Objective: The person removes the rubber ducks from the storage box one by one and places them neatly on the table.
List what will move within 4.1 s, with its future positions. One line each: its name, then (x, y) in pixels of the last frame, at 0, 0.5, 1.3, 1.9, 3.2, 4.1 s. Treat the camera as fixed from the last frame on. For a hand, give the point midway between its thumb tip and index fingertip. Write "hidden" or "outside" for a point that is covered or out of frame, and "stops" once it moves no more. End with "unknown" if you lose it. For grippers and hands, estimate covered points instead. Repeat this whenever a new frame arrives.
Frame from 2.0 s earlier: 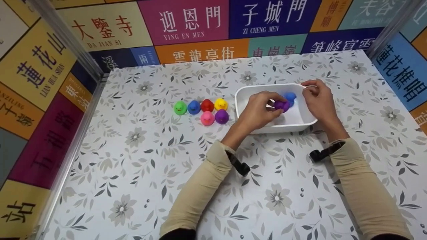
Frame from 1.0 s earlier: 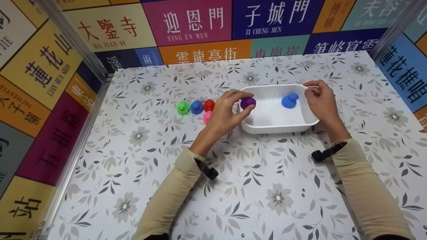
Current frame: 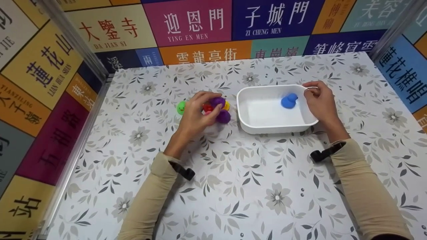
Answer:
purple rubber duck: (218, 103) (209, 105) (200, 109) (196, 115) (195, 118) hidden
left hand: (225, 97) (216, 99) (210, 105) (206, 112) (206, 113) (232, 104)

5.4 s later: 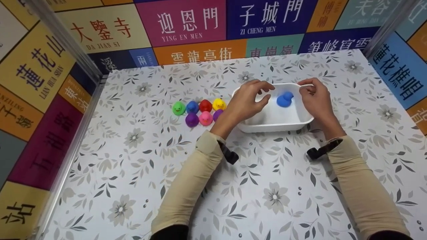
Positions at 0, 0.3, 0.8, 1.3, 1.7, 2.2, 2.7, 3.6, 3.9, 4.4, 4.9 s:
blue rubber duck: (285, 100) (285, 100) (285, 100) (289, 98) (288, 99) (286, 100) (286, 98) (256, 90) (241, 91) (222, 93) (214, 95)
left hand: (275, 91) (284, 91) (293, 90) (296, 94) (295, 96) (291, 97) (290, 94) (264, 87) (249, 89) (229, 91) (221, 92)

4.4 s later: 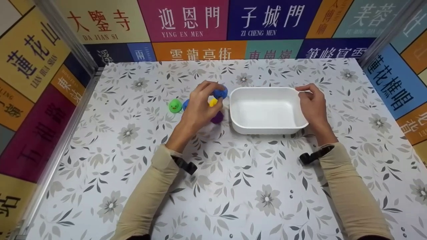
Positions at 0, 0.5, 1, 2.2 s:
blue rubber duck: (220, 93) (212, 95) (202, 97) (175, 107)
left hand: (227, 92) (219, 92) (211, 94) (183, 103)

